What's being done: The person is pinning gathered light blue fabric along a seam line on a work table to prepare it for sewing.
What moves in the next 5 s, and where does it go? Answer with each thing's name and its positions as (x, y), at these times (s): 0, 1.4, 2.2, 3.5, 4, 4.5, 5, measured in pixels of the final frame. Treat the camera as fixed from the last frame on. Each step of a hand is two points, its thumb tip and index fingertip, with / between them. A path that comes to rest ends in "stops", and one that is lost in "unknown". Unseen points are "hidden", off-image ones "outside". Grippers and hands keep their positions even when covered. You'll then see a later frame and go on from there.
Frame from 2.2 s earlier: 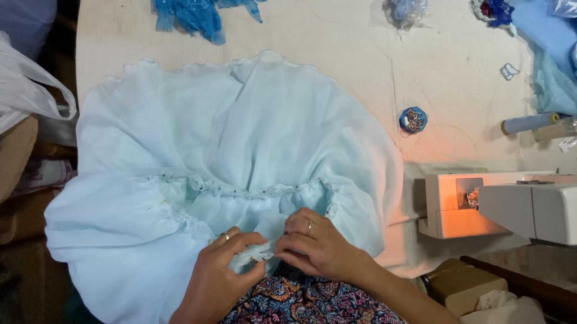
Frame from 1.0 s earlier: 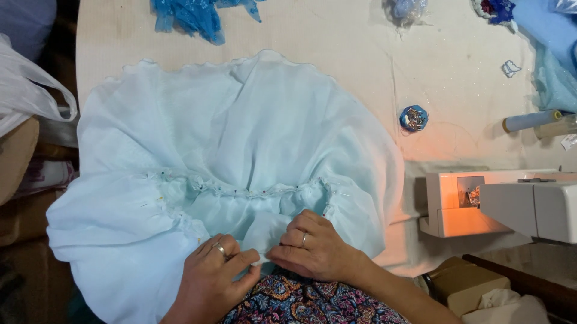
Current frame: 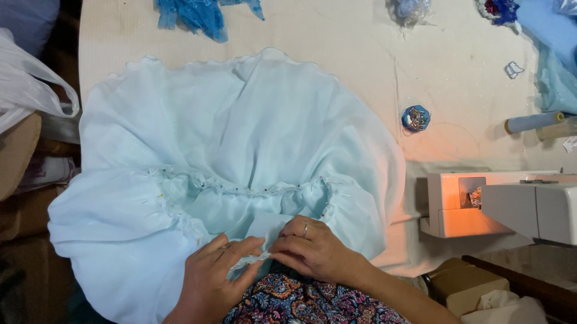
light blue gathered fabric skirt: (232, 174) (226, 175) (210, 186) stops
left hand: (258, 257)/(261, 240) (271, 241)/(273, 237) (262, 232)/(266, 231) (259, 234)/(262, 235) (254, 230)/(256, 230) (257, 233)/(258, 235) (265, 239)/(266, 239)
right hand: (270, 255)/(274, 246) (277, 239)/(277, 234) (278, 226)/(267, 224) (266, 232)/(257, 228) (260, 239)/(253, 235) (258, 238)/(255, 221) (261, 226)/(260, 221)

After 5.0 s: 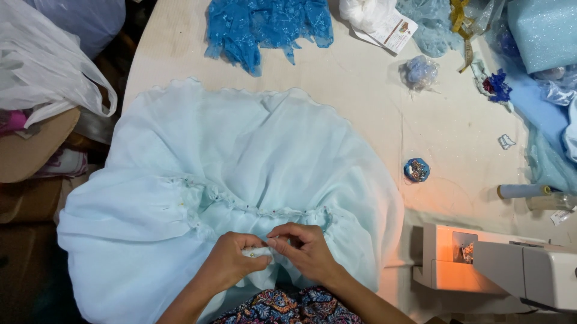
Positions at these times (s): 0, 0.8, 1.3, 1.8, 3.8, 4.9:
light blue gathered fabric skirt: (233, 195) (232, 193) (231, 194) (243, 195) (256, 168) (260, 165)
left hand: (271, 257)/(271, 257) (263, 268)/(269, 266) (264, 265)/(269, 260) (220, 228)/(232, 235) (202, 216)/(203, 196) (304, 231)/(297, 223)
right hand: (270, 242)/(269, 238) (271, 243)/(271, 244) (270, 253)/(269, 252) (291, 308)/(290, 293) (431, 167)/(433, 163) (422, 167)/(418, 167)

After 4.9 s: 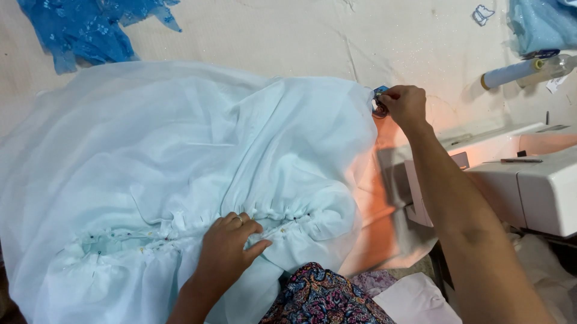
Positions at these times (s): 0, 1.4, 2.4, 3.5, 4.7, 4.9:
light blue gathered fabric skirt: (189, 193) (179, 201) (175, 209) stops
left hand: (269, 243)/(259, 236) (267, 262)/(261, 250) (261, 261)/(259, 252) (254, 261)/(264, 261) (253, 269)/(262, 268) (252, 275)/(262, 268)
right hand: (386, 98)/(382, 99) (398, 82)/(399, 82) (262, 260)/(262, 250) (264, 270)/(266, 263) (259, 272)/(260, 261) (259, 273)/(258, 262)

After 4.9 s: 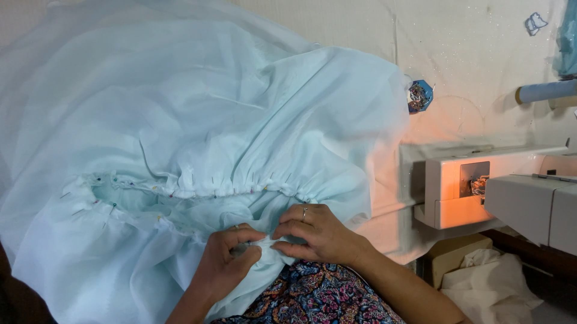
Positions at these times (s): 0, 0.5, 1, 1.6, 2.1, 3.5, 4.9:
light blue gathered fabric skirt: (189, 164) (190, 164) (190, 164) (190, 163) (189, 164) (181, 171) (179, 171)
straight sewing pin: hidden hidden hidden hidden hidden (283, 215) (250, 230)
left hand: (260, 248)/(269, 242) (267, 261)/(266, 243) (266, 258)/(268, 245) (265, 260)/(267, 245) (268, 258)/(268, 247) (255, 232)/(256, 228) (248, 230)/(258, 231)
right hand: (273, 246)/(274, 235) (275, 252)/(279, 244) (272, 250)/(276, 241) (273, 256)/(278, 247) (275, 252)/(271, 236) (300, 209)/(287, 202) (256, 228)/(254, 223)

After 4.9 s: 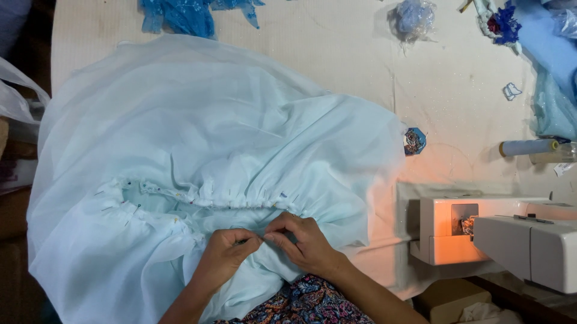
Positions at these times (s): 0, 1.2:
left hand: (259, 241)/(267, 244) (272, 261)/(273, 254)

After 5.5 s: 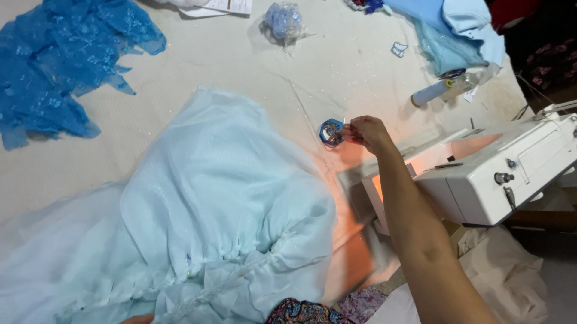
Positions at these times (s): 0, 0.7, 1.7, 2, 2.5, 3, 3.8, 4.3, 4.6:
light blue gathered fabric skirt: (194, 234) (166, 267) stops
straight sewing pin: (343, 131) hidden (276, 291) (277, 295) (276, 298) (277, 301) hidden hidden hidden
left hand: outside/(157, 310) (250, 283)/(237, 261) (246, 290)/(252, 308) (257, 292)/(259, 297) (265, 300)/(266, 285) (257, 295)/(264, 296) (260, 300)/(264, 292) (263, 305)/(265, 295) (263, 299)/(265, 294)
right hand: (353, 121)/(352, 121) (277, 264)/(266, 242) (273, 289)/(273, 276) (272, 291)/(274, 280) (271, 291)/(272, 288) (271, 297)/(273, 295) (270, 301)/(269, 289) (272, 300)/(271, 287) (271, 298)/(272, 285)

